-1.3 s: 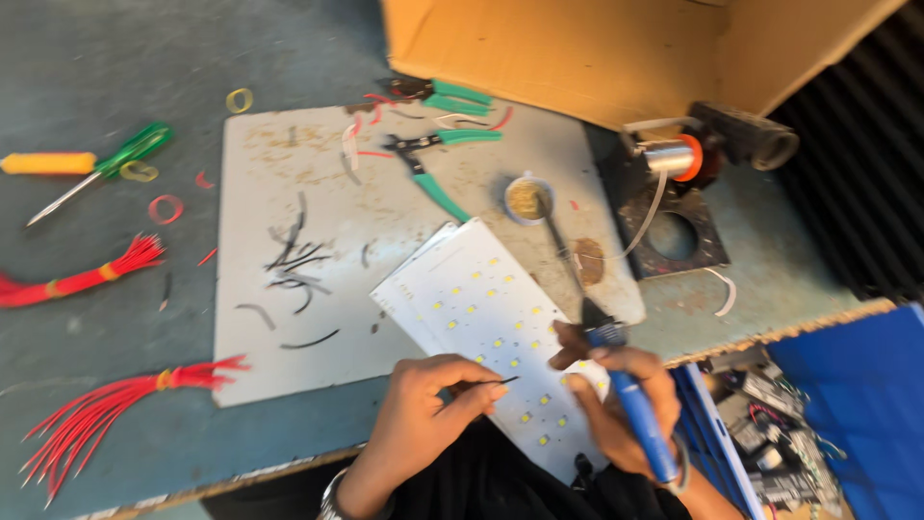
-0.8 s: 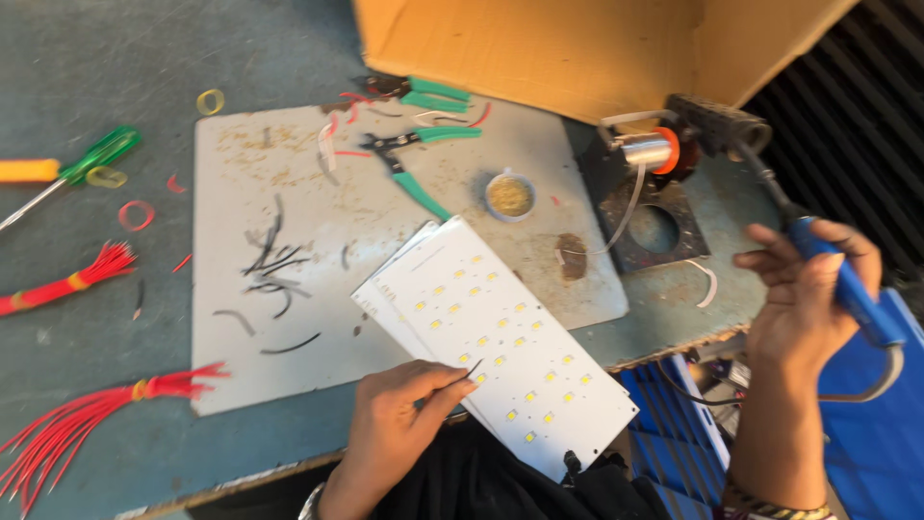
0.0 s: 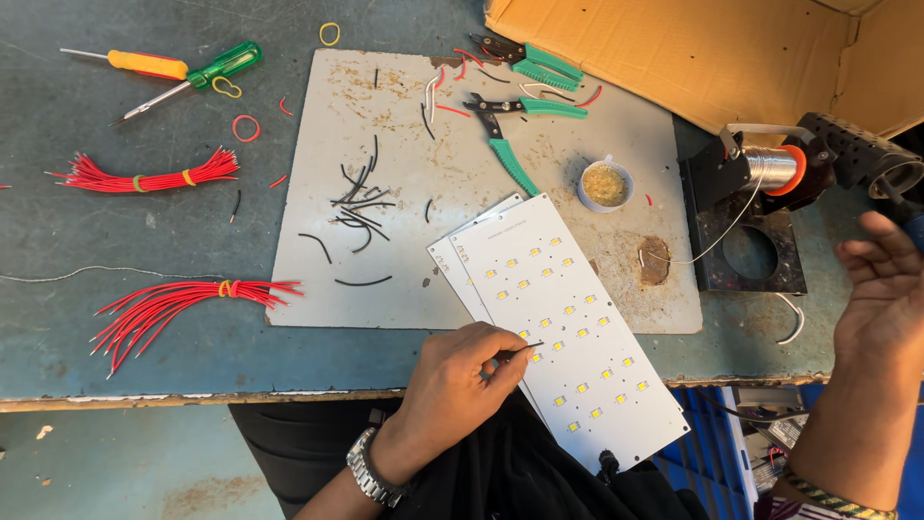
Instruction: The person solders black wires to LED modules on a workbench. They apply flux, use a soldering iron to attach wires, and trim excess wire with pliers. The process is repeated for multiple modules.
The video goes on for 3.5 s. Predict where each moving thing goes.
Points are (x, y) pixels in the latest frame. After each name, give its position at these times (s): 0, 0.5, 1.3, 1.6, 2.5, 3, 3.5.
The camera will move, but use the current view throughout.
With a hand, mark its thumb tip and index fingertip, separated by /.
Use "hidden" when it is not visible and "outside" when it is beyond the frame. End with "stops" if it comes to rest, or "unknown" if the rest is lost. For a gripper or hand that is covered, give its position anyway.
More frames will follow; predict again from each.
green-handled wire stripper pliers: (508, 126) (508, 126) (508, 126) (484, 106) (496, 386) (490, 392) (494, 393)
short black wire: (521, 350) (517, 346) (389, 345) (378, 345) (400, 354) (413, 346) (412, 346)
left hand: (528, 357)/(521, 349) (523, 352)/(512, 352) (397, 348)/(399, 341) (377, 349)/(389, 339) (415, 347)/(410, 347) (424, 349)/(430, 339) (425, 349)/(432, 347)
right hand: outside/(881, 238) outside/(874, 225) (511, 195)/(521, 106) (507, 171)/(503, 92) (497, 456)/(477, 343) (502, 470)/(466, 342) (507, 469)/(469, 353)

